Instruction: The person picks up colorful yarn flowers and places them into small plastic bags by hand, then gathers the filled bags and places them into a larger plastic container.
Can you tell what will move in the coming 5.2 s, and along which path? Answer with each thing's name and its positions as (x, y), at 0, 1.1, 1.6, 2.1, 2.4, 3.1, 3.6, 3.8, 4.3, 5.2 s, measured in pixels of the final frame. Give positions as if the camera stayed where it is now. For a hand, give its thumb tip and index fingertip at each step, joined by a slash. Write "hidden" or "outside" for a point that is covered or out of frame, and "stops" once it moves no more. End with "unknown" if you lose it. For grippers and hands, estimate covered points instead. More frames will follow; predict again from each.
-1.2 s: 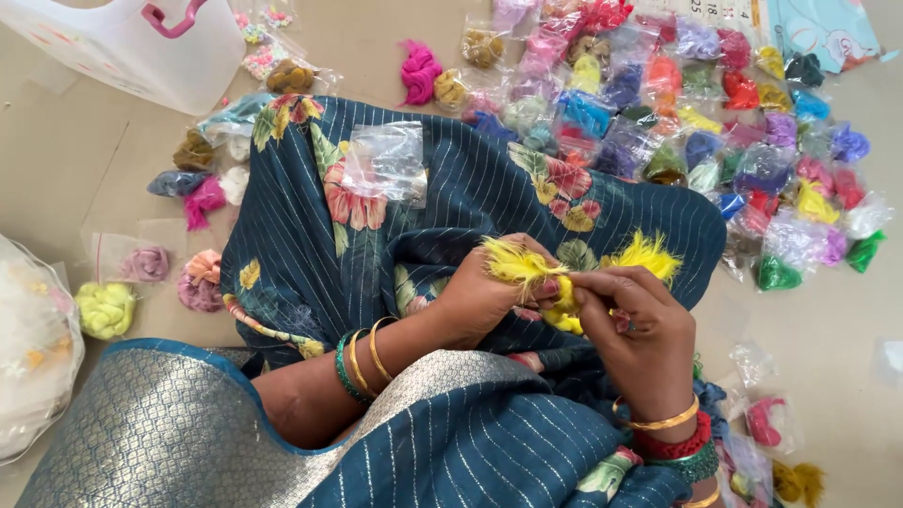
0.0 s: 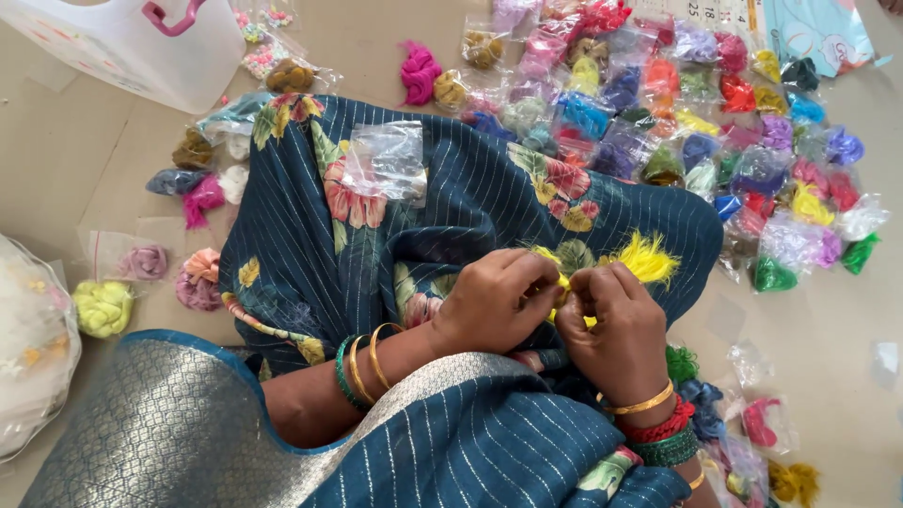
knotted yellow yarn bundle: (562, 289) (577, 300) (565, 304) (566, 303) (565, 301) (561, 298) (569, 299) (564, 302) (572, 299) (571, 298)
left hand: (556, 289)/(555, 273) (568, 302)/(568, 280) (553, 296)/(553, 284) (558, 302)/(556, 287) (556, 302)/(557, 287) (552, 298)/(541, 289) (551, 294)/(548, 282) (550, 292)/(547, 284) (550, 286)/(554, 278) (550, 270)/(551, 265)
right hand: (570, 295)/(576, 283) (599, 300)/(591, 287) (582, 308)/(579, 289) (579, 303)/(584, 291) (579, 304)/(582, 295) (570, 299)/(575, 286) (587, 301)/(582, 272) (584, 300)/(586, 288) (594, 301)/(596, 271) (606, 294)/(616, 289)

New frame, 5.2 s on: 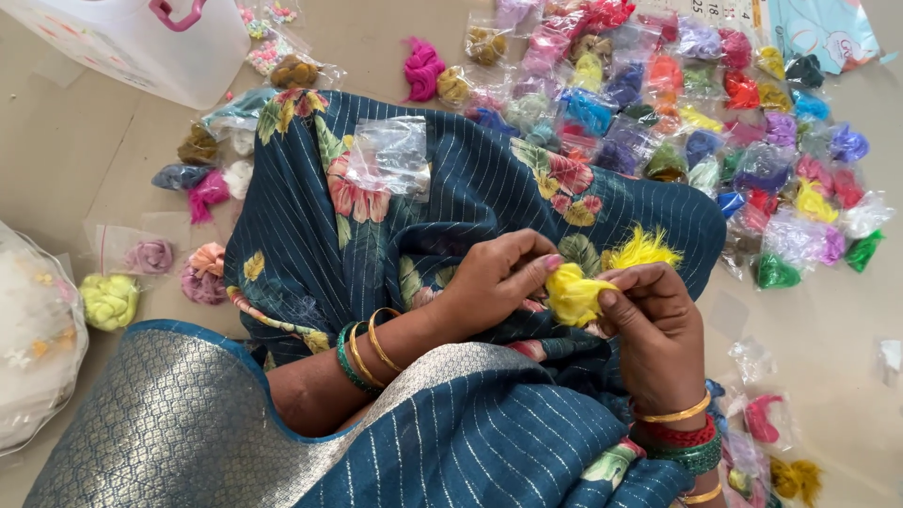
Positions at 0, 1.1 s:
knotted yellow yarn bundle: (574, 295) (591, 287)
frayed yellow yarn tuft: (642, 253) (681, 305)
left hand: (554, 267)/(555, 262) (588, 333)/(602, 264)
right hand: (609, 291)/(619, 285) (706, 307)/(690, 286)

